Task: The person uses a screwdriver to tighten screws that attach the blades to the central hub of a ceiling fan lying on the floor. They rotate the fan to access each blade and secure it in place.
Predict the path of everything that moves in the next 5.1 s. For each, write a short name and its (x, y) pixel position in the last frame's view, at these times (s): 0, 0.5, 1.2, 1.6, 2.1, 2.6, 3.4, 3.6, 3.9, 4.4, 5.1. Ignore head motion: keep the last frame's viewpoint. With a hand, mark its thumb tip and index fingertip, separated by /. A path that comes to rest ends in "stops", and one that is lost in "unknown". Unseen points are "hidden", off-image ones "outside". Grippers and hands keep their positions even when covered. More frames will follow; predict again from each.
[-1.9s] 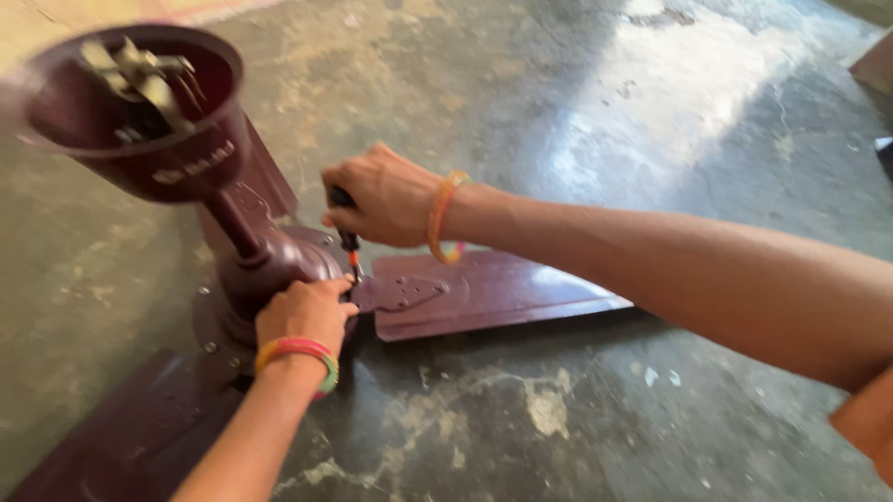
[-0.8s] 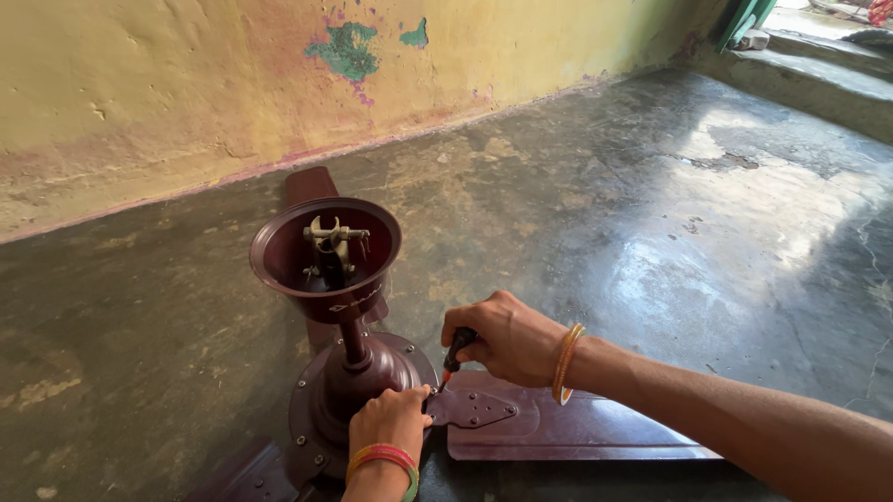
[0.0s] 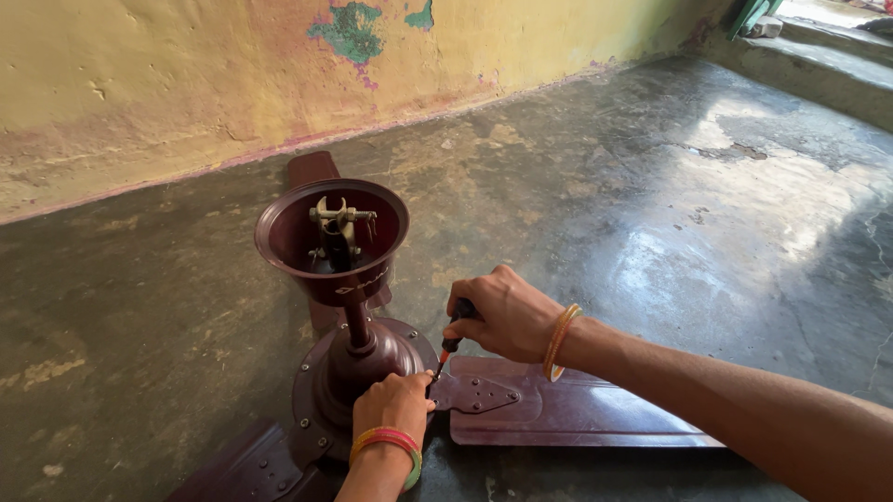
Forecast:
right hand: (449, 331)/(458, 317) (432, 322)/(449, 309) (456, 324)/(452, 313) (428, 327)/(441, 316) (457, 323)/(448, 314) (441, 327)/(445, 315) (451, 325)/(455, 312) (453, 330)/(454, 319) (465, 330)/(450, 320) (448, 327)/(445, 317) (452, 325)/(449, 316)

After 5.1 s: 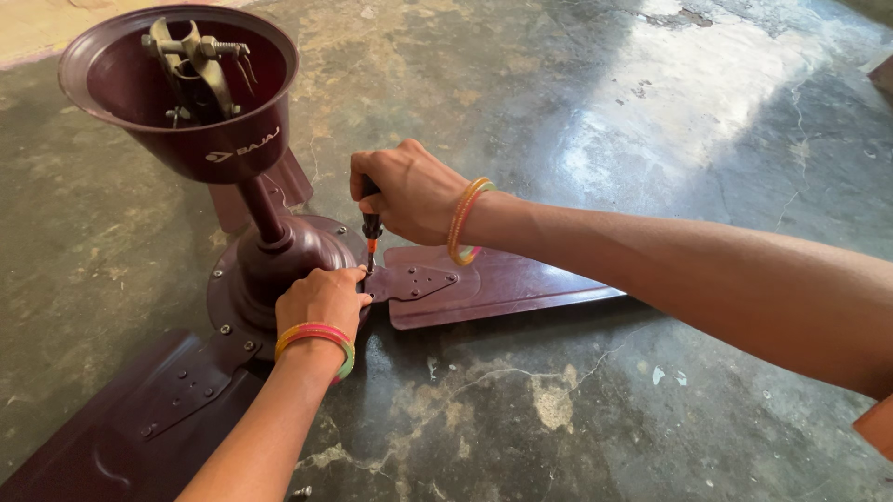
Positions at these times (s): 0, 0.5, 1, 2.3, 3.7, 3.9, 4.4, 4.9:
black and orange screwdriver: (371, 224) (368, 228) (365, 227) (381, 220) (379, 245) (379, 237) (385, 237) (376, 234)
left hand: (366, 294)/(360, 272) (366, 293)/(360, 270) (370, 302)/(361, 279) (352, 252)/(359, 230) (243, 223)/(266, 210) (265, 233)/(279, 223) (279, 238)/(285, 227) (278, 241)/(283, 224)
right hand: (367, 204)/(363, 195) (365, 212)/(355, 197) (363, 216)/(354, 193) (379, 205)/(391, 208) (387, 220)/(367, 203) (383, 219)/(366, 200) (396, 219)/(390, 208) (372, 215)/(403, 212)

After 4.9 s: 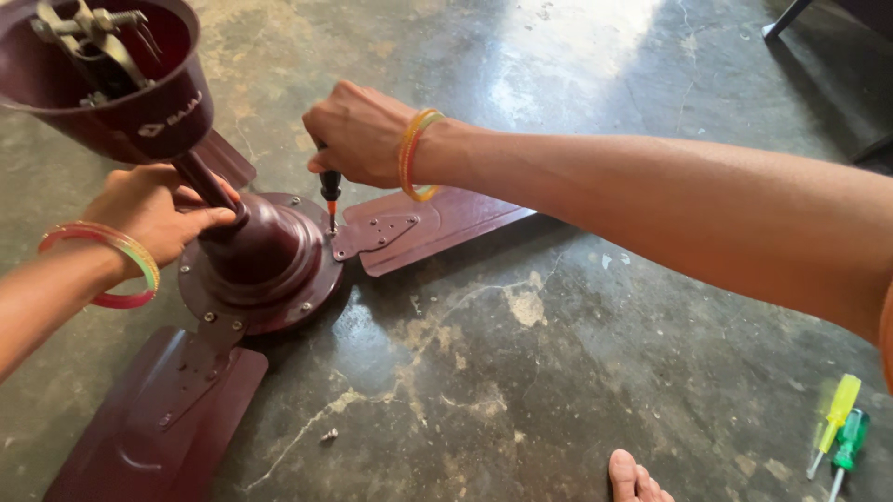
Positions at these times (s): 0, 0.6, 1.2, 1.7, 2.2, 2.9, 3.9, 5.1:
left hand: (229, 216)/(228, 199) (220, 218)/(223, 218) (213, 173)/(225, 168) stops
right hand: (320, 168)/(350, 159) (317, 172)/(321, 155) (294, 165)/(322, 154) (302, 159)/(333, 146) (328, 166)/(308, 163) (312, 168)/(333, 160) (309, 173)/(313, 161) (333, 167)/(355, 159)

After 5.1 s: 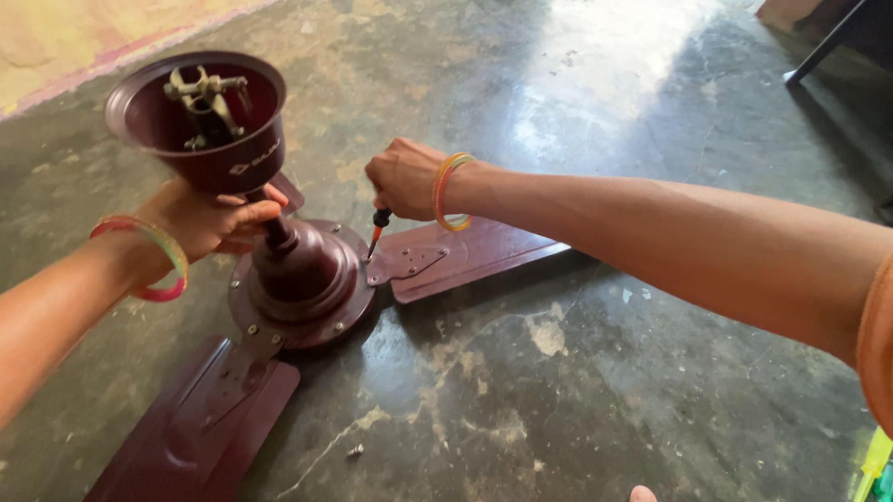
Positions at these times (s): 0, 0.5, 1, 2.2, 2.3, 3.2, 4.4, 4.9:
black and orange screwdriver: (381, 218) (372, 215) (368, 215) (375, 215) (371, 216) (365, 236) (410, 167) (382, 215)
maroon ceiling fan: (294, 262) (297, 262) (299, 262) (299, 258) (301, 258) (292, 262) (302, 244) (298, 252)
left hand: (276, 207)/(282, 204) (280, 208)/(287, 206) (278, 208)/(282, 206) (278, 205)/(281, 205) (281, 202)/(283, 205) (278, 208)/(284, 209) (294, 202)/(289, 196) (292, 207)/(286, 200)
right hand: (377, 202)/(396, 195) (380, 198)/(368, 190) (369, 197)/(360, 190) (355, 196)/(380, 184) (350, 200)/(378, 186) (339, 199)/(374, 205) (421, 151)/(417, 139) (396, 207)/(382, 209)

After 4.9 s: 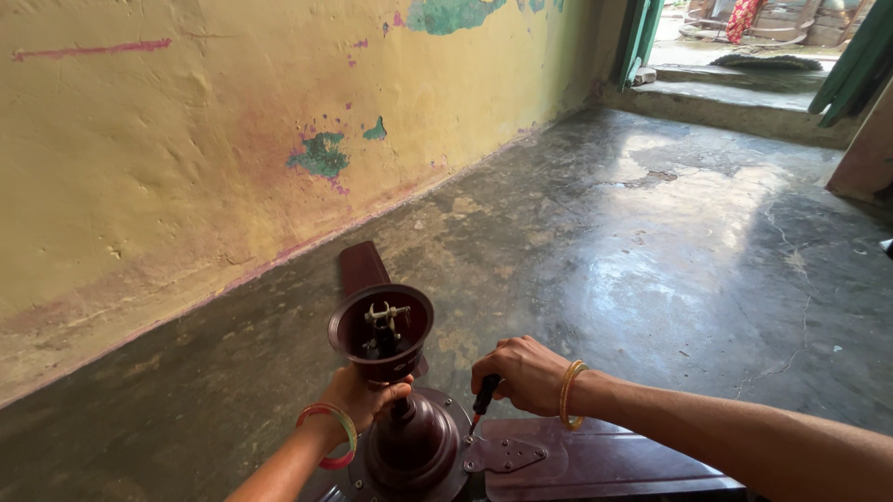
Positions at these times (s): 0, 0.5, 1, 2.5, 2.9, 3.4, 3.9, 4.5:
black and orange screwdriver: (483, 400) (478, 399) (478, 404) (474, 408) (473, 408) (472, 416) (470, 417) (474, 424)
right hand: (495, 393)/(483, 394) (495, 387)/(479, 393) (493, 387)/(476, 394) (491, 391)/(475, 400) (490, 390)/(471, 397) (482, 412)/(470, 405) (474, 411)/(472, 401) (467, 419)/(485, 404)

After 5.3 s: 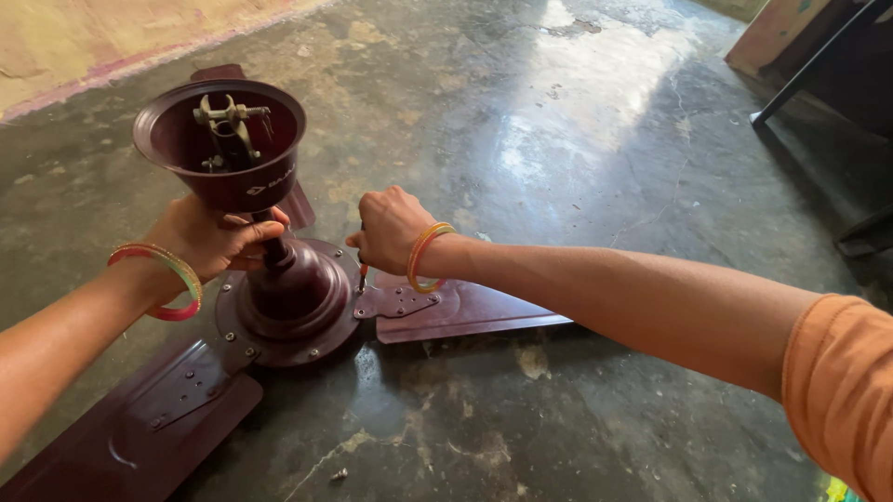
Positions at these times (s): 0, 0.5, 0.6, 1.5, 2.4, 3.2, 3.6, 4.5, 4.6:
right hand: (351, 245)/(383, 243) (375, 250)/(387, 234) (373, 253)/(385, 236) (360, 253)/(380, 240) (325, 241)/(352, 219) (369, 234)/(358, 227) (347, 245)/(343, 233) (339, 247)/(359, 233) (357, 247)/(365, 228)

